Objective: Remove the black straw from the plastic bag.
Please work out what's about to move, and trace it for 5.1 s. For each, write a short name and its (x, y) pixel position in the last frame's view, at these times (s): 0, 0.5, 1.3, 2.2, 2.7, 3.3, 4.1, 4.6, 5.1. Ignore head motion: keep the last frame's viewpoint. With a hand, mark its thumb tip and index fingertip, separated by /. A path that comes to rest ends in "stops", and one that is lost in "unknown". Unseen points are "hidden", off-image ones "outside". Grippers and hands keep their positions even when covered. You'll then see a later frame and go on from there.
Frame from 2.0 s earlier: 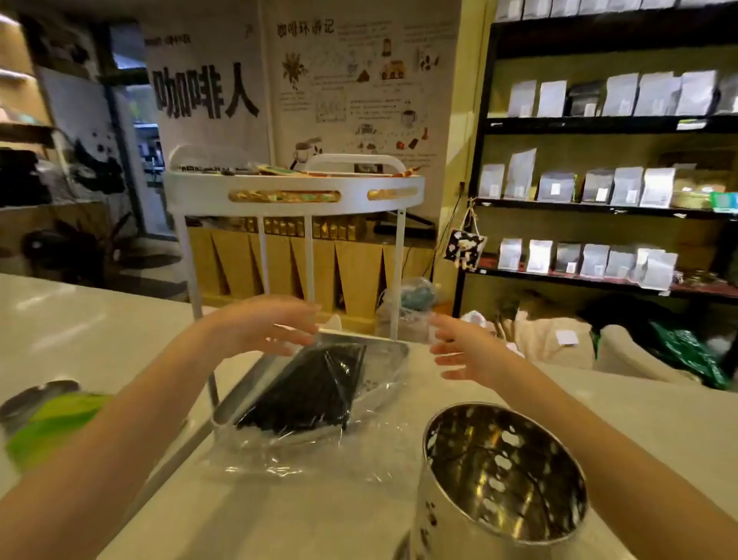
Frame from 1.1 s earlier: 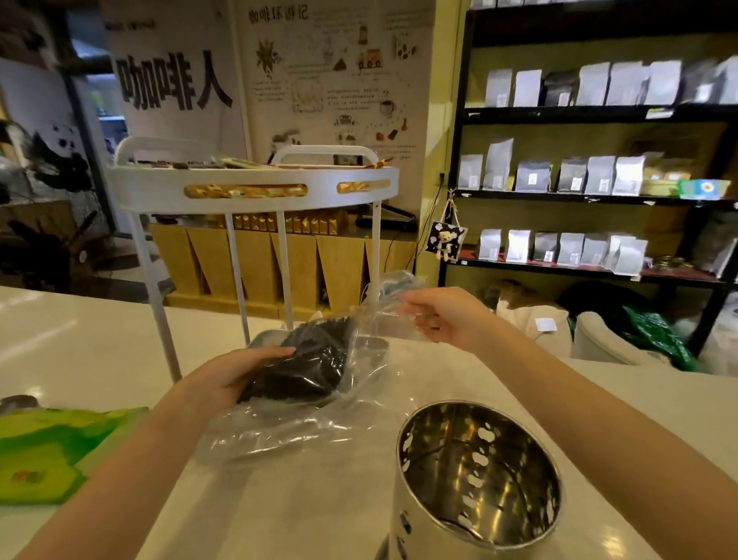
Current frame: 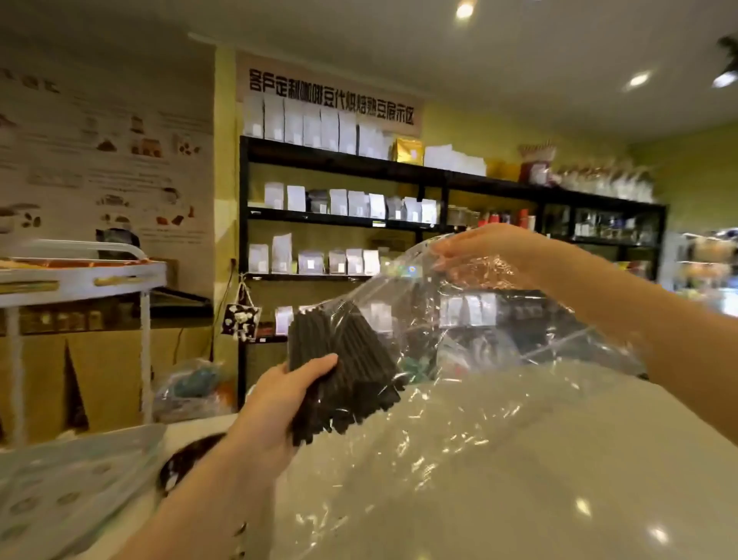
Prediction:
clear plastic bag: (432, 387) (497, 516) outside outside outside outside outside outside outside
bundle of black straws: (340, 369) (382, 486) (367, 541) stops
left hand: (341, 363)/(341, 369) (385, 482)/(336, 431) (363, 531)/(337, 496) outside/(394, 530) outside/(392, 529) outside outside outside (406, 543)/(414, 523)
right hand: (438, 248)/(428, 251) (479, 391)/(482, 400) (455, 466)/(456, 451) outside outside outside outside outside (476, 529)/(475, 511)

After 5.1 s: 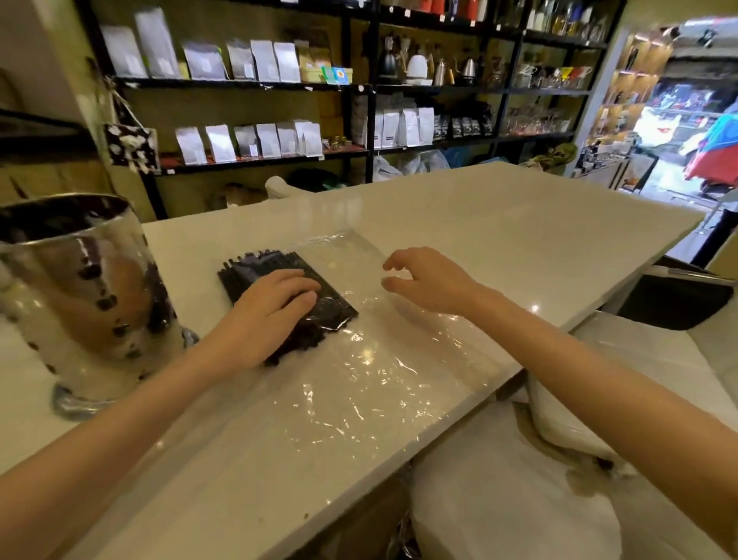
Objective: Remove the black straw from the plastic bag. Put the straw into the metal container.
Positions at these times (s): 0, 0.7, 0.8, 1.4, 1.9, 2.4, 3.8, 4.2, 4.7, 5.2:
clear plastic bag: (357, 341) (367, 317) (370, 298) (362, 205) (287, 96) (151, 66) (76, 5) outside outside outside
bundle of black straws: (288, 300) (296, 295) (302, 289) (293, 228) (121, 84) outside outside outside outside (17, 147)
left hand: (312, 289)/(322, 277) (258, 270)/(256, 271) (253, 269)/(256, 271) (260, 190)/(296, 212) (145, 45)/(169, 47) outside outside outside outside outside
right hand: (382, 278)/(384, 268) (368, 252)/(378, 251) (361, 224)/(364, 227) (270, 37)/(275, 41) outside outside outside outside outside outside

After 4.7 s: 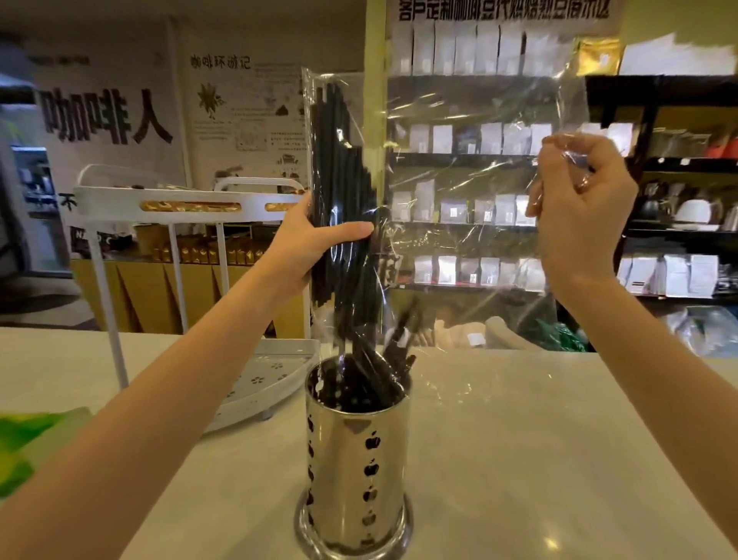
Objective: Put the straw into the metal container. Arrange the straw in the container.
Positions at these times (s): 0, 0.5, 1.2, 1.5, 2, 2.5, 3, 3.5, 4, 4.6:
clear plastic bag: (444, 231) (436, 231) (428, 206) (431, 201) (440, 178) (652, 57) (720, 391) outside (584, 555) (503, 435)
bundle of black straws: (348, 242) (361, 329) (367, 365) stops
left hand: (370, 227)/(357, 197) (365, 239)/(356, 202) (363, 211)/(350, 169) (362, 190)/(356, 159) (368, 225)/(366, 192) (477, 132)/(473, 101) (598, 352)/(633, 321) (529, 512)/(533, 500) (528, 535)/(524, 496) (506, 384)/(516, 350)
right hand: (558, 132)/(557, 132) (549, 147)/(551, 147) (554, 149)/(552, 152) (549, 157)/(543, 158) (578, 125)/(567, 130) outside outside (679, 449)/(675, 464) (653, 456)/(631, 446) (468, 336)/(455, 322)

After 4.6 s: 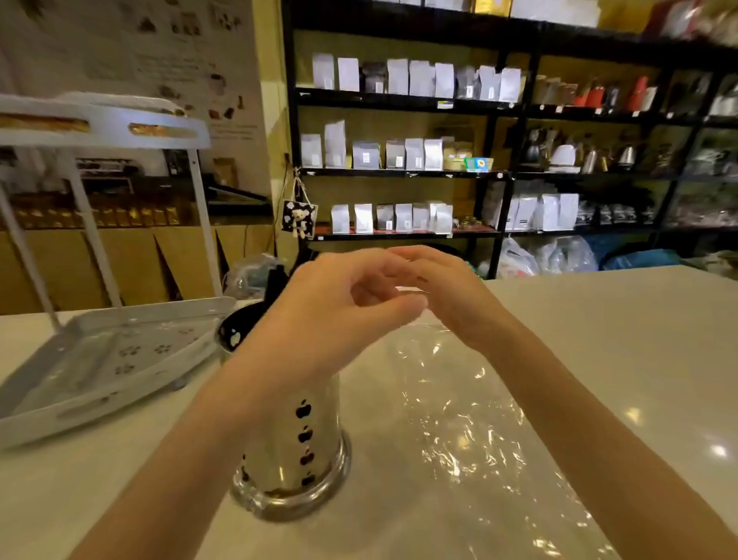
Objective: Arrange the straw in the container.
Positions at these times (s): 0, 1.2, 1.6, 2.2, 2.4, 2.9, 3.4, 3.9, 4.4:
bundle of black straws: (271, 300) (286, 300) (283, 309) (293, 309) (292, 312) (285, 306) (274, 319) stops
single black straw: hidden hidden hidden hidden hidden hidden (325, 284) (420, 158) (196, 177)
left hand: (434, 300)/(441, 268) (323, 272)/(331, 217) (288, 299)/(314, 225) (313, 333)/(332, 224) (319, 320)/(338, 236) (316, 332)/(317, 263) (348, 325)/(342, 282) (329, 271)/(360, 243) (36, 83)/(25, 36)
right hand: (392, 267)/(379, 255) (275, 293)/(265, 243) (272, 334)/(257, 250) (320, 341)/(287, 254) (324, 338)/(291, 257) (315, 326)/(310, 287) (321, 262)/(314, 245) (525, 35)/(524, 10) (336, 255)/(330, 246)

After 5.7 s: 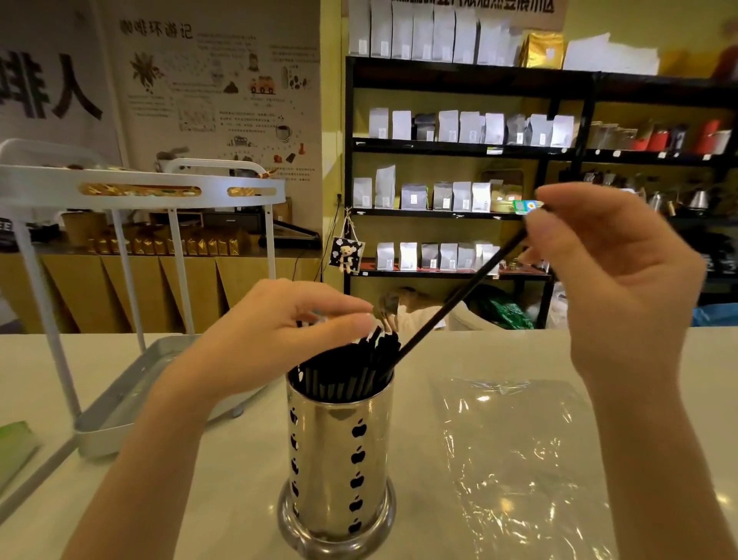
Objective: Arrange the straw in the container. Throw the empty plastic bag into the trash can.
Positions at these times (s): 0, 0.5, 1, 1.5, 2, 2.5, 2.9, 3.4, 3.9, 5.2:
single black straw: (464, 291) (405, 249) (269, 255) (322, 324) hidden hidden hidden hidden hidden hidden
single black straw: hidden hidden hidden hidden (413, 308) (419, 244) (303, 248) (302, 259) (317, 295) hidden
left hand: (379, 320)/(392, 306) (294, 265)/(311, 251) (216, 192)/(178, 142) (331, 295)/(339, 274) (387, 351)/(392, 308) (322, 270)/(339, 262) (244, 165)/(239, 123) (240, 159)/(240, 120) (309, 239)/(313, 200) outside/(527, 497)
right hand: (529, 217)/(540, 188) (515, 232)/(521, 219) (352, 342)/(352, 324) (347, 376)/(340, 355) (458, 211)/(459, 213) (516, 220)/(511, 222) (372, 331)/(368, 333) (374, 375)/(365, 352) (386, 368)/(367, 349) (503, 302)/(493, 305)

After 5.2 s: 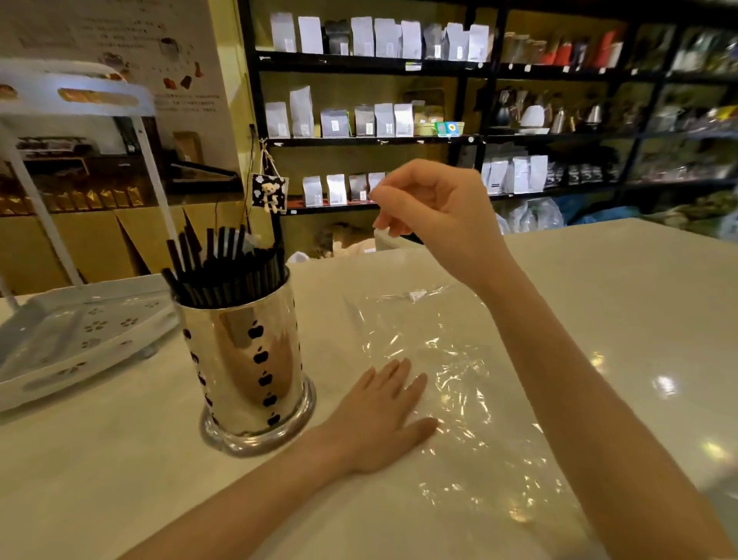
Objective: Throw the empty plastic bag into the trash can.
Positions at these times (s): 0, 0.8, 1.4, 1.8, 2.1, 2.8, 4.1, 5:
clear plastic bag: (461, 404) (463, 376) (464, 388) (494, 346) (491, 329) (496, 235) outside outside
left hand: (434, 422)/(428, 369) (408, 382)/(397, 340) (397, 338)/(390, 313) (406, 279)/(397, 247) (392, 241)/(385, 234) (431, 234)/(421, 222) unknown
right hand: (379, 188)/(371, 193) (523, 356)/(538, 350) (530, 324)/(532, 326) (574, 263)/(569, 241) (571, 255)/(576, 249) (544, 225)/(538, 219) outside outside

